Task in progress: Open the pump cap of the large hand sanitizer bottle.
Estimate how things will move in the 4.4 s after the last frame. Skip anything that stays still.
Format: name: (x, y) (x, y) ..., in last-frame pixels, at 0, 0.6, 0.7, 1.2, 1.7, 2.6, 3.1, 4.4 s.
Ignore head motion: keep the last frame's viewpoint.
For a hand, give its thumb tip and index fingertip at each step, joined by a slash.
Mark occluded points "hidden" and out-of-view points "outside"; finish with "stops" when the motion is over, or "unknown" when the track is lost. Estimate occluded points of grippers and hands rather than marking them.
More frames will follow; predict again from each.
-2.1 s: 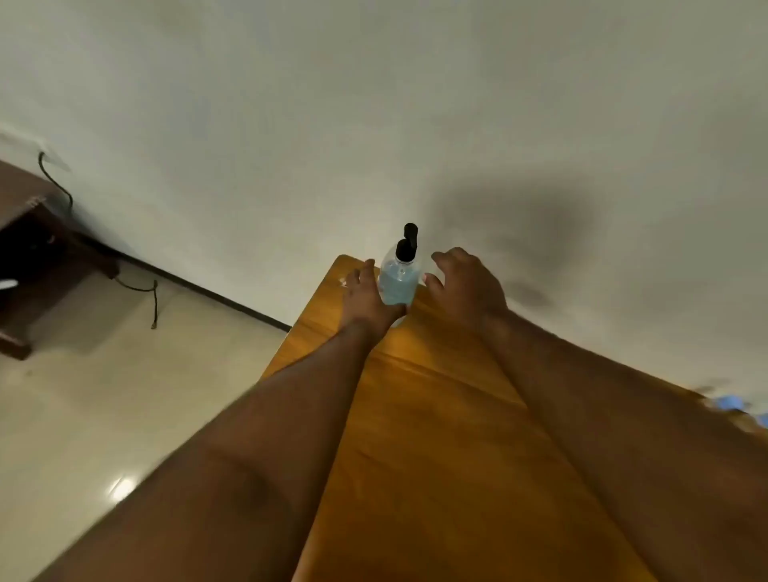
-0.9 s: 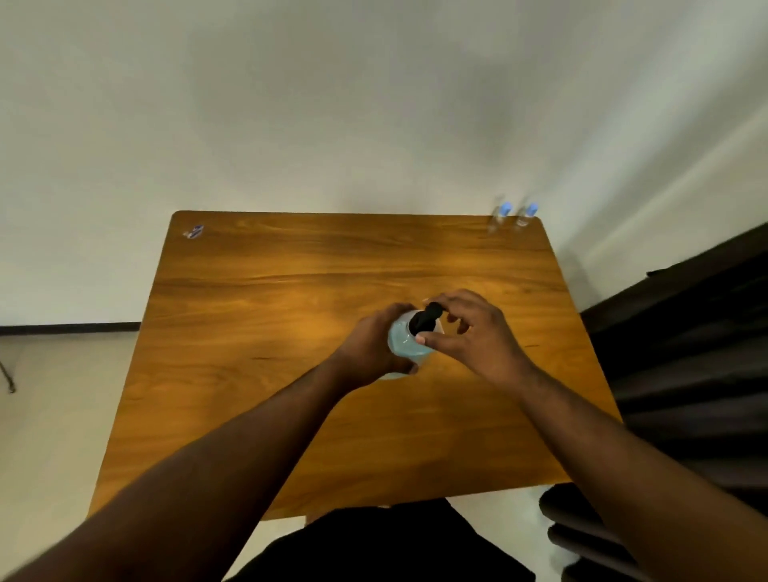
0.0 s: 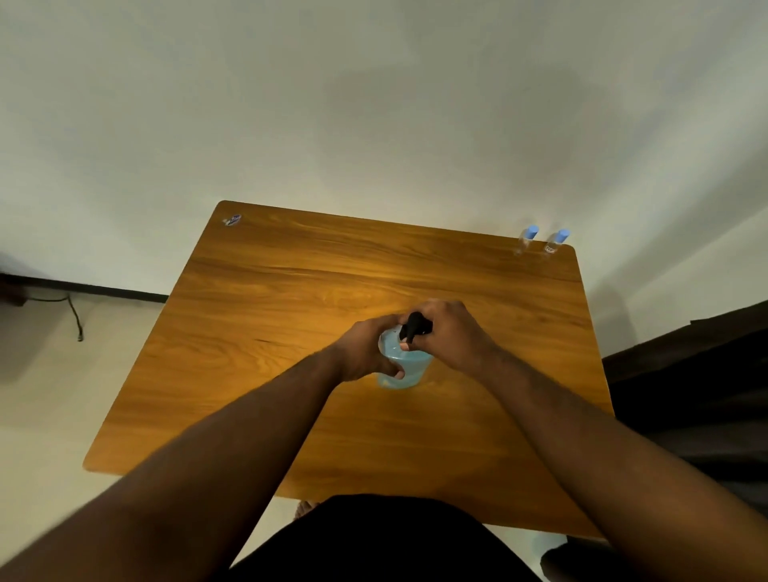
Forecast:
black pump cap with white tube: (415, 326) (414, 325) (414, 326) (410, 322) (409, 323) (415, 324) (414, 317) (458, 260)
right hand: (402, 345)/(401, 324) (403, 346)/(409, 297) (397, 345)/(410, 298) (405, 344)/(418, 277) (394, 345)/(410, 312) (402, 344)/(409, 315) (401, 339)/(406, 309) (439, 275)/(455, 236)

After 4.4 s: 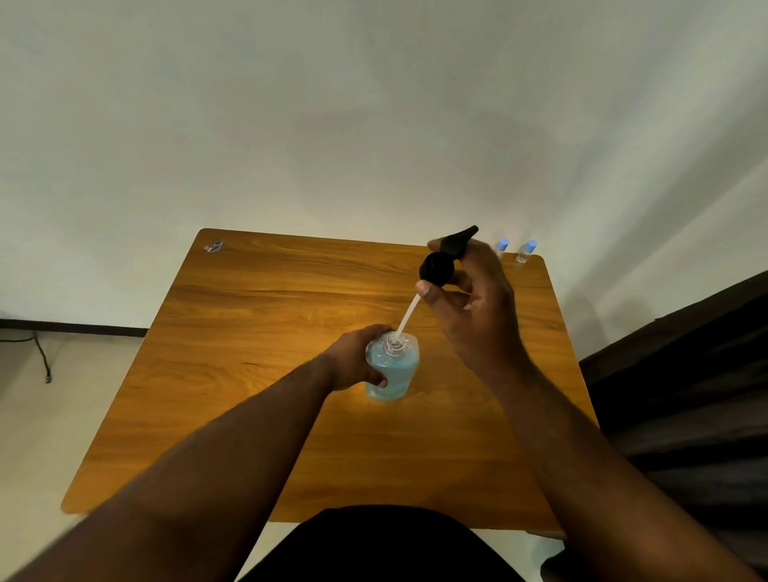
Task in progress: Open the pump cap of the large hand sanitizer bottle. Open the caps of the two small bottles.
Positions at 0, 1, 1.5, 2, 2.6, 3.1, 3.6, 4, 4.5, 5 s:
black pump cap with white tube: (437, 269) (315, 324) (265, 365) (270, 368) (286, 353) stops
small clear bottle: (498, 254) (498, 254) (498, 254) (498, 254) (498, 254) (498, 254) (498, 254) (506, 284) (521, 341) (482, 384)
small blue cap: (502, 245) (502, 245) (502, 245) (502, 245) (502, 245) (502, 245) (502, 245) (499, 252) (537, 324) (503, 372)
left hand: (383, 387)/(390, 331) (315, 389)/(302, 323) (215, 399)/(209, 338) (222, 395)/(224, 345) (320, 304)/(319, 263) (469, 283)/(462, 244) (484, 301)/(473, 270) (485, 305)/(474, 280) (532, 364)/(510, 333) (501, 396)/(496, 367)
right hand: (421, 282)/(432, 246) (316, 334)/(287, 305) (256, 371)/(245, 371) (266, 372)/(248, 374) (383, 242)/(353, 232) (532, 268)/(504, 264) (518, 261)/(504, 244) (506, 249)/(500, 248) (531, 329)/(530, 315) (505, 377)/(494, 364)

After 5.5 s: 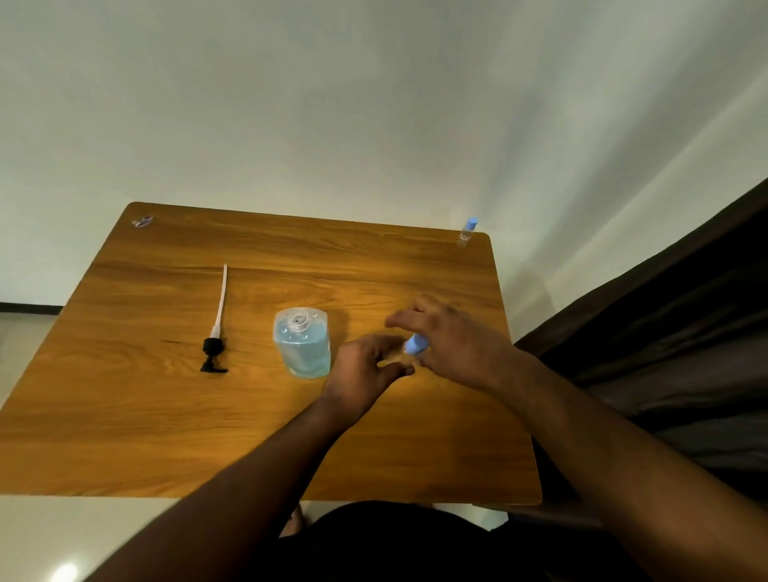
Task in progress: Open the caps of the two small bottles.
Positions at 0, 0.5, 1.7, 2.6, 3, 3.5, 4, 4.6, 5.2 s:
small clear bottle: (406, 356) (409, 345) (383, 348) stops
small blue cap: (416, 344) (427, 325) (404, 354) stops
small clear bottle: (464, 235) (464, 235) (464, 235) (464, 235) (468, 238) (453, 287) (413, 362) (368, 382) (384, 370)
small blue cap: (470, 224) (470, 224) (470, 224) (470, 224) (475, 229) (472, 269) (429, 356) (373, 380) (421, 371)
left hand: (412, 368)/(409, 340) (409, 364)/(410, 342) (406, 365)/(375, 310) (466, 254)/(457, 227) (466, 258)/(458, 229) (475, 283)/(467, 270) (429, 374)/(434, 361) (373, 408)/(376, 380) (388, 387)/(385, 357)
right hand: (407, 360)/(386, 321) (436, 320)/(410, 315) (416, 372)/(418, 328) (493, 234)/(482, 213) (475, 228)/(479, 228) (468, 270)/(474, 262) (426, 367)/(405, 343) (356, 384)/(359, 367) (414, 382)/(420, 361)

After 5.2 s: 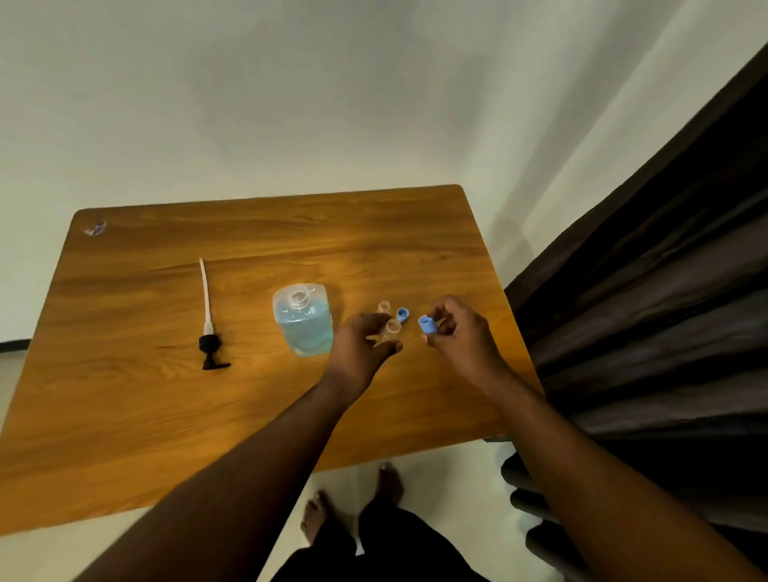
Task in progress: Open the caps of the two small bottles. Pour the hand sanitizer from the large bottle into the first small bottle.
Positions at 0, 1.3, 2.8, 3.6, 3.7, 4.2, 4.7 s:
large clear bottle of blue sanitizer: (304, 318) (304, 318) (327, 193) (362, 164) (365, 165) (363, 163) (359, 149)
small clear bottle: (390, 331) (376, 353) (264, 246) (319, 225) (320, 225) (314, 222) (315, 217)
small blue cap: (427, 324) (413, 334) (387, 343) stops
left hand: (400, 345)/(391, 317) (386, 357)/(381, 340) (261, 272)/(224, 206) (312, 255)/(301, 161) (313, 254)/(302, 161) (309, 250)/(292, 151) (306, 244)/(297, 152)
right hand: (424, 335)/(426, 314) (412, 356)/(415, 330) (293, 232)/(328, 155) (327, 196)/(371, 115) (330, 198)/(375, 119) (329, 192)/(372, 120) (327, 178)/(366, 99)

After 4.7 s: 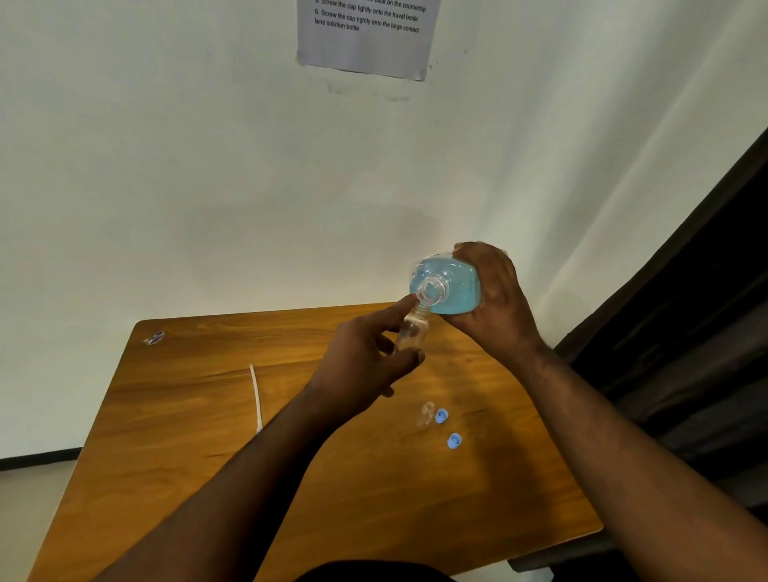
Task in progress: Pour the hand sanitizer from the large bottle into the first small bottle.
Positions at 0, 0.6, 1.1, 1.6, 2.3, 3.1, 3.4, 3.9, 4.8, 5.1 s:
large clear bottle of blue sanitizer: (448, 283) (444, 273) (438, 262) (433, 258) (425, 253) (421, 255) (419, 253) (416, 250) stops
small clear bottle: (413, 331) (409, 324) (405, 318) (400, 315) (393, 316) (389, 319) (389, 319) (385, 318) stops
left hand: (421, 353)/(417, 288) (418, 345)/(413, 280) (415, 338)/(406, 275) (409, 335)/(398, 272) (402, 335)/(390, 274) (399, 337)/(387, 276) (398, 338)/(385, 275) (394, 336)/(381, 274) stops
right hand: (428, 304)/(454, 252) (428, 296)/(452, 244) (426, 286)/(445, 233) (423, 282)/(438, 229) (418, 275)/(430, 220) (416, 278)/(425, 223) (415, 277)/(423, 222) (410, 275)/(418, 217) stops

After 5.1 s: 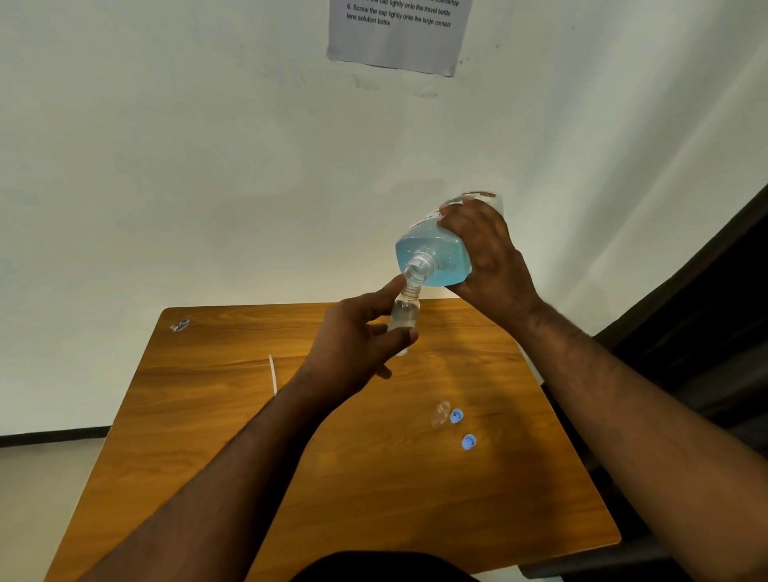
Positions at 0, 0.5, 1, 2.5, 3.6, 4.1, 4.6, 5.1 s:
large clear bottle of blue sanitizer: (438, 247) (440, 247) (432, 269) (380, 394) (390, 400) stops
small clear bottle: (404, 314) (405, 315) (401, 318) (361, 414) (446, 416) (464, 382) (484, 381) (492, 382)
small blue cap: (469, 442) (469, 442) (469, 442) (469, 442) (474, 461) (519, 349) (524, 362) (527, 360)
left hand: (414, 331)/(404, 268) (416, 330)/(407, 266) (412, 333)/(404, 276) (368, 425)/(366, 397) (457, 430)/(449, 402) (473, 398)/(465, 362) (495, 395)/(486, 357) (501, 396)/(491, 361)
right hand: (432, 271)/(443, 215) (435, 272)/(446, 217) (417, 293)/(445, 239) (368, 428)/(382, 374) (472, 461)/(463, 460) (499, 357)/(504, 336) (514, 367)/(494, 347) (499, 376)/(519, 363)

